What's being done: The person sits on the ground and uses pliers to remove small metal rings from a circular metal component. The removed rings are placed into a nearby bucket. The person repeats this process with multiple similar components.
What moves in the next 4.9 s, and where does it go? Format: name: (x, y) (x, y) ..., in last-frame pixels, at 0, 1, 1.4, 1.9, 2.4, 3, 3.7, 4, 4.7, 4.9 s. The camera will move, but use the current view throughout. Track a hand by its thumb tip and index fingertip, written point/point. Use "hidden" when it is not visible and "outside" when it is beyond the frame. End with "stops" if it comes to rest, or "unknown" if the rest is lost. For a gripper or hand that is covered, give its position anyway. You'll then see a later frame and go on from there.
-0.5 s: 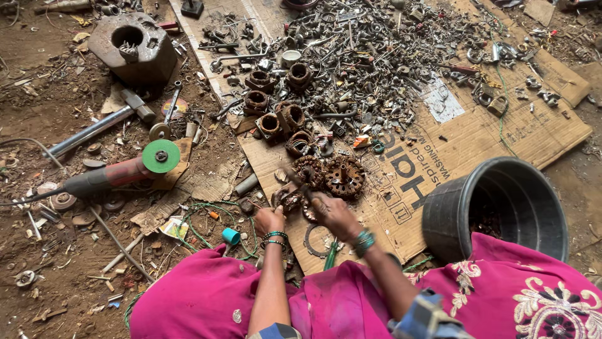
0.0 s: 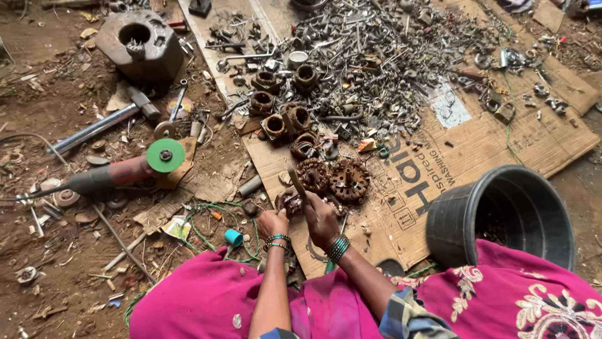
dark metal pliers: (301, 191) (329, 232) stops
small copper wire ring: (289, 200) (323, 191) (329, 190) (331, 184) (351, 199) (341, 187) (345, 180) (342, 183) (343, 181) (347, 183)
left hand: (285, 206)/(278, 210) (316, 192)/(306, 201) (320, 190)/(312, 196) (319, 188)/(311, 193) (340, 201)/(338, 195) (330, 188)/(332, 179) (336, 184)/(337, 173) (336, 184)/(338, 181) (317, 186)/(320, 176) (337, 182)/(339, 167)
right hand: (307, 201)/(300, 194) (331, 191)/(333, 175) (335, 184)/(334, 180) (349, 180)/(342, 180) (370, 197)/(367, 188) (357, 194)/(352, 190) (363, 189)/(355, 185) (352, 198)/(347, 188) (362, 193)/(359, 189) (359, 195)/(355, 187)

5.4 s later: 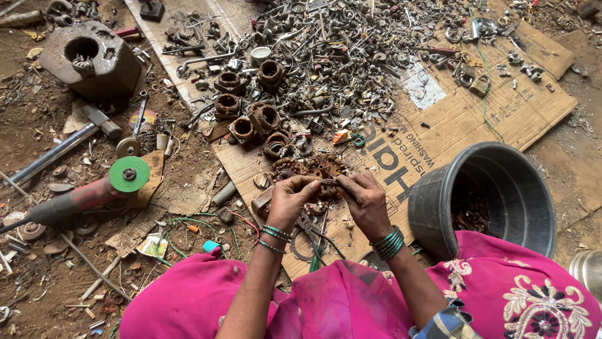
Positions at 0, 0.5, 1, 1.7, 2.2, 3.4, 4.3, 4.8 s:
dark metal pliers: (311, 232) (311, 232) (311, 232) (311, 232) (311, 232) (312, 228) (316, 200) (325, 199)
small copper wire ring: (328, 182) (456, 162) hidden hidden hidden hidden hidden hidden
small rusty circular component: hidden (316, 206) (316, 206) (325, 198) (333, 189) (273, 202) stops
left hand: (316, 183)/(318, 180) (270, 164)/(264, 153) (261, 164)/(255, 158) (297, 189)/(295, 181) (319, 198)/(318, 196) (263, 191)/(263, 200) (260, 198)/(257, 204) (260, 197)/(257, 204)
right hand: (340, 189)/(339, 176) (461, 169)/(464, 160) (337, 195)/(324, 189) (326, 189)/(322, 196) (341, 174)/(329, 182) (306, 248)/(325, 226) (301, 204)/(297, 189) (310, 207)/(296, 202)

